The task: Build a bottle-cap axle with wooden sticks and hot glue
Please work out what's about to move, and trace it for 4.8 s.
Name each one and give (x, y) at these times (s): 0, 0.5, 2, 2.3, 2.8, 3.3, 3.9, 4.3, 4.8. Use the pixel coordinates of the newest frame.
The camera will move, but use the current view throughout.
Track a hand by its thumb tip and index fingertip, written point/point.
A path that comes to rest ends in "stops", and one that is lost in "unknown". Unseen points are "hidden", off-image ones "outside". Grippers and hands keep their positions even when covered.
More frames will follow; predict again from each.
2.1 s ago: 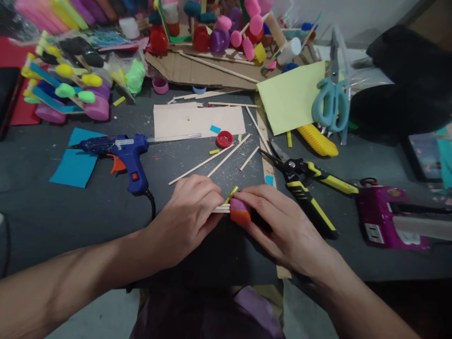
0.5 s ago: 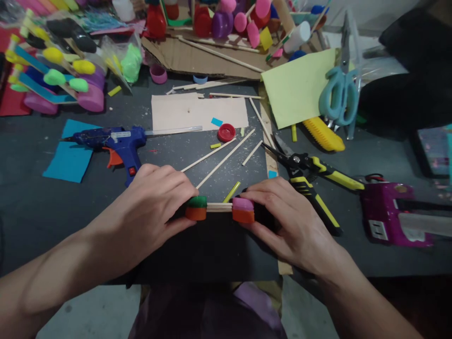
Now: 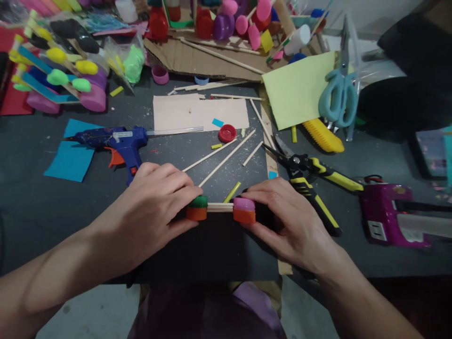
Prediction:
wooden stick axle with green-orange cap wheel: (208, 207) (210, 208) (230, 208) (230, 208) (228, 207) stops
left hand: (197, 214)/(200, 199) (203, 215)/(201, 208) (223, 204)/(221, 201) (227, 207)/(218, 214) (222, 207)/(216, 215) (220, 206)/(215, 214) (223, 205)/(214, 215) (222, 204)/(215, 211) (221, 202)/(216, 211)

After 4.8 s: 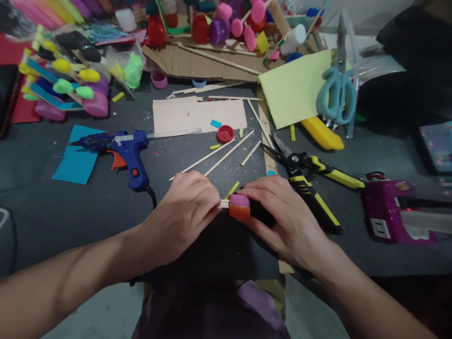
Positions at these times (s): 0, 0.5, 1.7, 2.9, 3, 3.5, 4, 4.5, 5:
wooden stick axle with green-orange cap wheel: (223, 204) (215, 202) (194, 206) (206, 186) (207, 185) (206, 183) (206, 185) (206, 185) (223, 189)
pink-orange bottle-cap wheel: (239, 207) (238, 205) (239, 203) (243, 190) (243, 189) (242, 186) (244, 186) (244, 186) (240, 193)
yellow straw piece: (232, 190) (232, 190) (219, 178) (221, 150) stops
left hand: (219, 201)/(214, 211) (225, 214)/(221, 196) (182, 169)/(182, 169) (200, 189)/(199, 184) (199, 187)/(198, 180) (197, 190)/(196, 180) (198, 191)/(196, 183) (197, 192)/(196, 182) (217, 187)/(212, 199)
right hand: (237, 212)/(235, 199) (245, 211)/(242, 189) (228, 172)/(233, 175) (242, 195)/(248, 187) (242, 195)/(246, 186) (242, 192)/(243, 183) (243, 191)/(241, 180) (242, 192)/(241, 180) (240, 198)/(239, 190)

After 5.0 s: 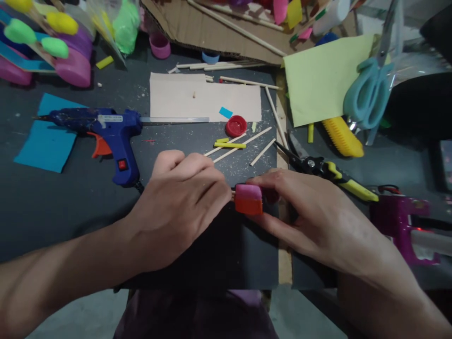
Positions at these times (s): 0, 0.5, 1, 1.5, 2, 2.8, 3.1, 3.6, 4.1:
wooden stick axle with green-orange cap wheel: (232, 195) (230, 195) (230, 196) (230, 195) (230, 196) (229, 194) (229, 195) (223, 194) (203, 194)
left hand: (225, 192)/(216, 204) (227, 196)/(218, 207) (227, 197)/(218, 205) (227, 201)/(221, 204) (227, 203)/(225, 203) (227, 199)/(223, 201) (227, 198)/(223, 202) (229, 202)/(226, 195) (197, 207)/(201, 176)
right hand: (251, 207)/(249, 197) (249, 208)/(250, 199) (248, 205)/(251, 200) (249, 203)/(250, 198) (247, 204)/(250, 201) (243, 202)/(238, 191) (242, 203)/(238, 192) (238, 212)/(237, 181) (244, 212)/(245, 186)

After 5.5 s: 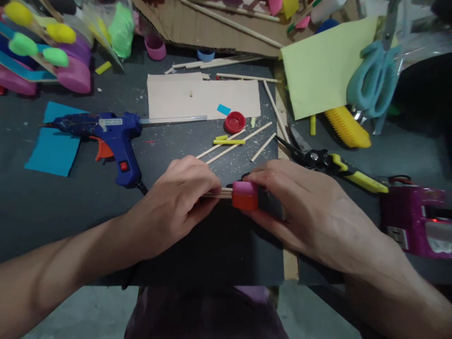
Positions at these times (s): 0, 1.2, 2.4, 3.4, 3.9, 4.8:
wooden stick axle with green-orange cap wheel: (222, 193) (219, 192) (221, 191) (202, 190) stops
left hand: (217, 192)/(215, 201) (214, 192)/(212, 200) (216, 193)/(213, 201) (209, 199)/(214, 175) (192, 191)/(197, 184) (194, 192)/(201, 177)
right hand: (243, 204)/(246, 190) (241, 199)/(236, 187) (240, 199)/(237, 189) (243, 197)/(239, 180) (243, 198)/(238, 180) (243, 199)/(239, 187)

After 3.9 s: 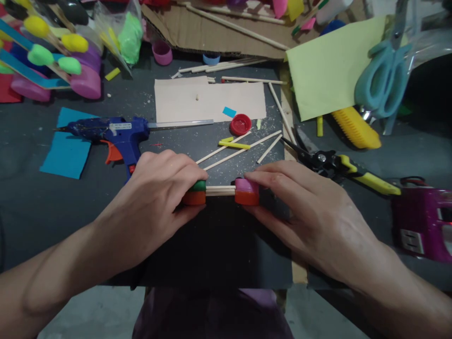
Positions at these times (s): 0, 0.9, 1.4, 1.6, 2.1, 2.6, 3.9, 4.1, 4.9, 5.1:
left hand: (199, 194)/(204, 186) (201, 194)/(208, 179) (200, 193)/(208, 180) (201, 195)/(209, 176) (199, 192)/(205, 183) (203, 197)/(210, 178) (199, 196)/(201, 188) (201, 196)/(204, 185) (199, 196)/(199, 189) (198, 194)/(199, 190)
right hand: (250, 201)/(245, 183) (251, 201)/(246, 189) (251, 200)/(246, 183) (252, 202)/(246, 186) (251, 199)/(247, 181) (246, 207)/(242, 174) (248, 201)/(245, 184) stops

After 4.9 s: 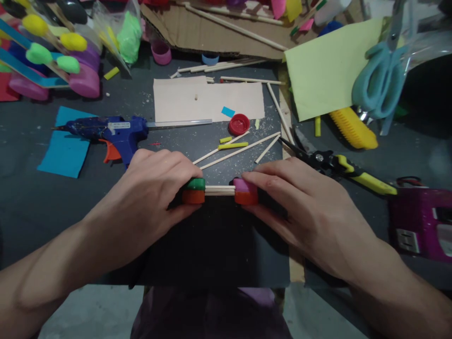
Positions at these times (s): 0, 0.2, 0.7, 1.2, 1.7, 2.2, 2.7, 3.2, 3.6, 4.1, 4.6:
blue hot glue gun: (117, 131) (117, 131) (117, 131) (117, 131) (117, 131) (117, 131) (96, 141) hidden hidden hidden hidden
wooden stick axle with green-orange cap wheel: (206, 190) (205, 190) (204, 189) (204, 189) (204, 189) (204, 189) (208, 190) (211, 190) (214, 191) (210, 181) (187, 177)
pink-orange bottle-cap wheel: (246, 191) (246, 192) (244, 192) (244, 192) (244, 192) (244, 192) (244, 193) (245, 194) (245, 195) (233, 183) (211, 172)
left hand: (197, 196)/(198, 189) (196, 193)/(197, 189) (200, 189)/(196, 151) unknown
right hand: (246, 202)/(242, 185) (246, 202)/(242, 184) (251, 207)/(250, 172) (285, 167)/(275, 156) (305, 159)/(295, 152) (194, 205)/(194, 178) (103, 186)/(118, 191) unknown

